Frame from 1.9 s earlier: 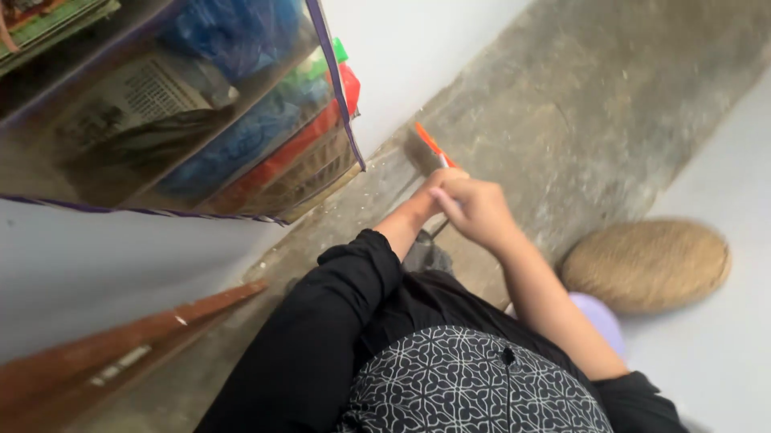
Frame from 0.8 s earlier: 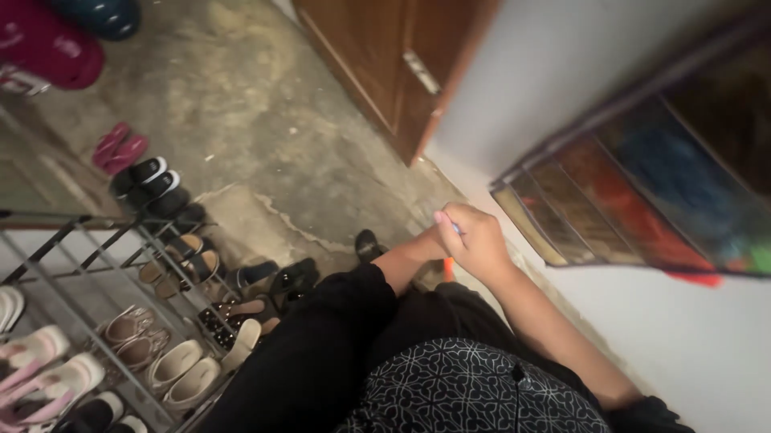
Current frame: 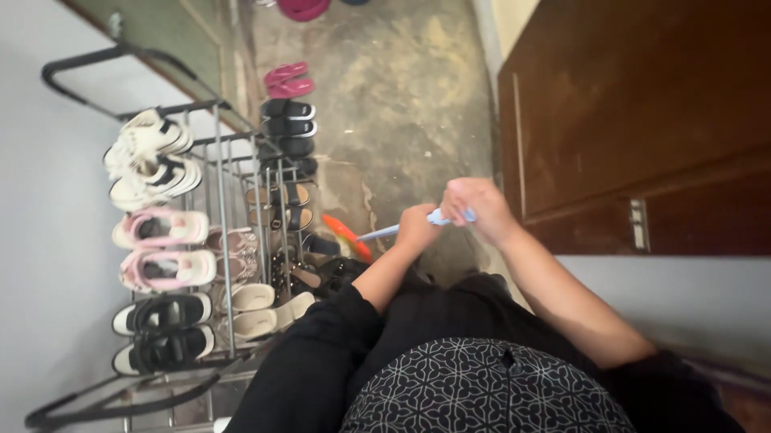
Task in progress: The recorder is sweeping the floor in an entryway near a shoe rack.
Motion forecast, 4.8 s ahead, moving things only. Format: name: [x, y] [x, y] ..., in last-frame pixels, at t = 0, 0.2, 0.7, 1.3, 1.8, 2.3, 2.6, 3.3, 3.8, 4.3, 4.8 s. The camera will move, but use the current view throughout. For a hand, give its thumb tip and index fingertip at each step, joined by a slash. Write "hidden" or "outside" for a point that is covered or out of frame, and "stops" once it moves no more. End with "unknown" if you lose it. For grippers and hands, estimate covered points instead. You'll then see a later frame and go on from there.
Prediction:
orange broom with a pale blue handle: [358, 239] [364, 209] [343, 128] [328, 15] outside outside outside outside outside outside outside
left hand: [442, 217]/[437, 216] [430, 199]/[424, 197] [413, 89]/[407, 93] [403, 8]/[398, 14] outside outside outside outside outside outside outside
right hand: [461, 184]/[465, 208] [411, 183]/[419, 205] [394, 17]/[414, 45] outside outside outside outside outside outside outside outside

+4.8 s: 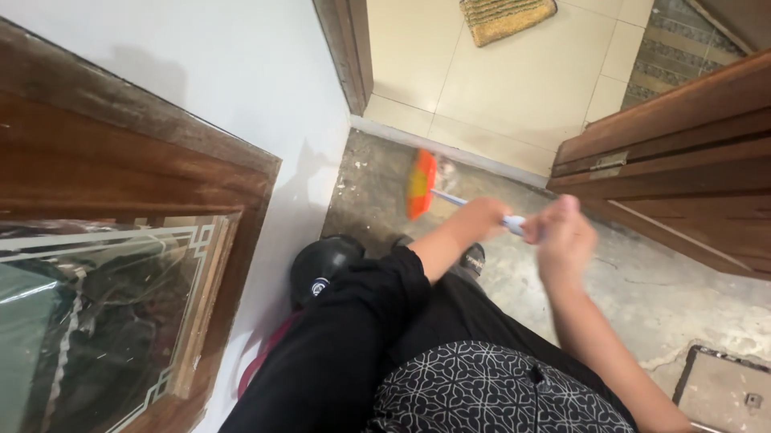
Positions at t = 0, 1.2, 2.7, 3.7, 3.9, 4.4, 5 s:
orange broom with a pale blue handle: [431, 190] [620, 256] [593, 244] [758, 333] [714, 357] outside [688, 301]
left hand: [505, 231]/[504, 224] [637, 309]/[631, 305] [589, 297]/[585, 293] [709, 393]/[707, 388] outside/[720, 430] outside/[702, 422] [684, 354]/[677, 347]
right hand: [571, 201]/[546, 229] [747, 310]/[703, 328] [623, 290]/[593, 300] outside outside outside outside

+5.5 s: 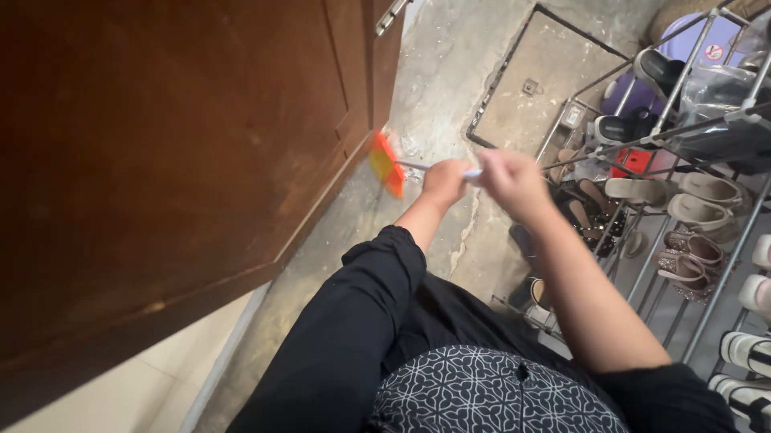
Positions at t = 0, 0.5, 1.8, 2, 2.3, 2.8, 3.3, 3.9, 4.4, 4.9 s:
orange broom with a pale blue handle: [396, 162] [378, 205] [510, 45] [512, 32] [510, 61] [502, 26] [477, 45] [468, 44] [494, 18] [365, 165]
left hand: [469, 177]/[469, 177] [483, 184]/[474, 183] [564, 39]/[555, 39] outside [552, 7]/[543, 1] [523, 7]/[515, 3] [521, 8]/[512, 3] [525, 3]/outside [560, 14]/[550, 14] [424, 110]/[415, 115]
right hand: [485, 155]/[479, 172] [517, 114]/[520, 142] outside outside outside outside outside outside outside outside

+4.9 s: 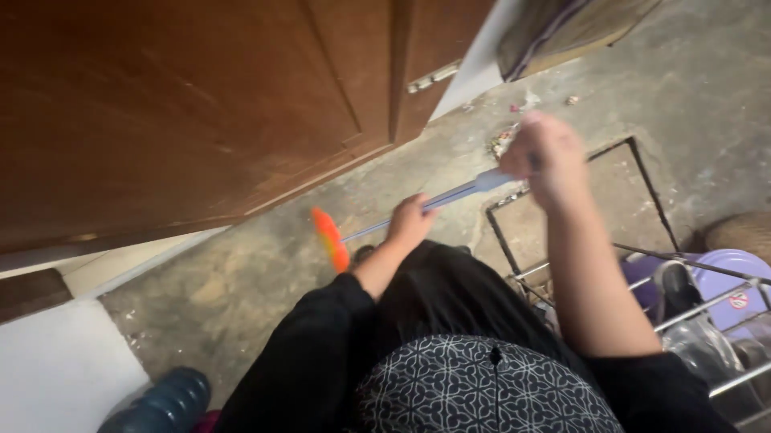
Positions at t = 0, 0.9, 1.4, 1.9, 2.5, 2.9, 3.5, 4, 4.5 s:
orange broom with a pale blue handle: [341, 239] [567, 100] [591, 121] [717, 30] outside [614, 287] [513, 298] [523, 353] [503, 326]
left hand: [438, 209]/[428, 206] [599, 151]/[599, 147] [587, 175]/[580, 177] [720, 142]/[691, 132] [699, 167]/[689, 144] [521, 340]/[525, 346] [424, 321]/[426, 318] [422, 353]/[427, 357] [415, 332]/[418, 335]
right hand: [531, 116]/[527, 151] [743, 133]/[716, 163] [686, 137]/[682, 153] outside outside [725, 392]/[680, 372] [490, 370]/[468, 351] [493, 385]/[472, 369] [485, 358]/[470, 348]

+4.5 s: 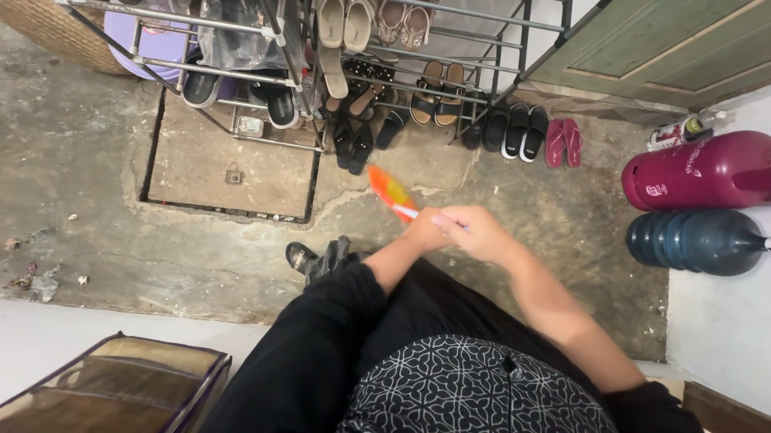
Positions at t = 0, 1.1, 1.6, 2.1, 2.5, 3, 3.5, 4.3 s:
orange broom with a pale blue handle: [395, 204] [355, 213] [396, 186] [359, 201] [337, 195] [322, 198] [325, 206] [328, 209]
left hand: [463, 238]/[461, 229] [433, 184]/[429, 174] [474, 135]/[460, 134] [428, 154]/[419, 153] [408, 142]/[399, 138] [390, 130]/[382, 128] [395, 133]/[388, 132] [402, 135]/[393, 132]
right hand: [438, 221]/[443, 231] [414, 157]/[419, 169] [457, 94]/[465, 109] [403, 114]/[415, 129] [372, 104]/[384, 118] [348, 101]/[362, 113] [355, 105]/[370, 117] [362, 106]/[375, 118]

